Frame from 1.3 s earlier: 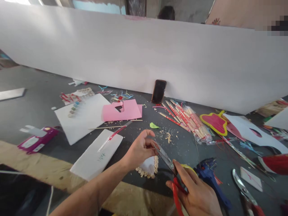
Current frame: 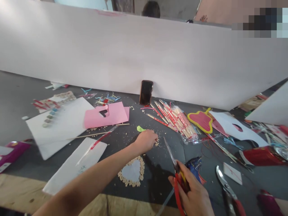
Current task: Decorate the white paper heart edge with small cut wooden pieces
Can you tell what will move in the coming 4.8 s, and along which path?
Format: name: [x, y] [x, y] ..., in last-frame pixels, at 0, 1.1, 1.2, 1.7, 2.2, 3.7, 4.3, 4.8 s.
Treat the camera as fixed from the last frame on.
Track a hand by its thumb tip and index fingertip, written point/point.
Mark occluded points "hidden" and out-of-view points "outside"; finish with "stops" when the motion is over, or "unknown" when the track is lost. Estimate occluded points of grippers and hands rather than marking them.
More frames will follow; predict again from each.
red and yellow handled scissors: [176, 168] [160, 184] [159, 184] [175, 172] [162, 174] [180, 175] [175, 178] [179, 175]
small cut wooden piece: hidden [139, 165] [138, 165] [142, 159] [142, 160] hidden hidden hidden
left hand: [155, 141]/[155, 143] [144, 166]/[140, 153] [144, 168]/[139, 154] [144, 159]/[146, 154] [143, 158]/[142, 157] [147, 147]/[147, 150] [154, 144]/[155, 145] [157, 146]/[157, 147]
right hand: [174, 175]/[175, 161] [156, 193]/[158, 171] [156, 193]/[158, 171] [167, 178]/[172, 160] [155, 189]/[162, 164] [175, 186]/[179, 168] [173, 187]/[174, 169] [174, 183]/[176, 169]

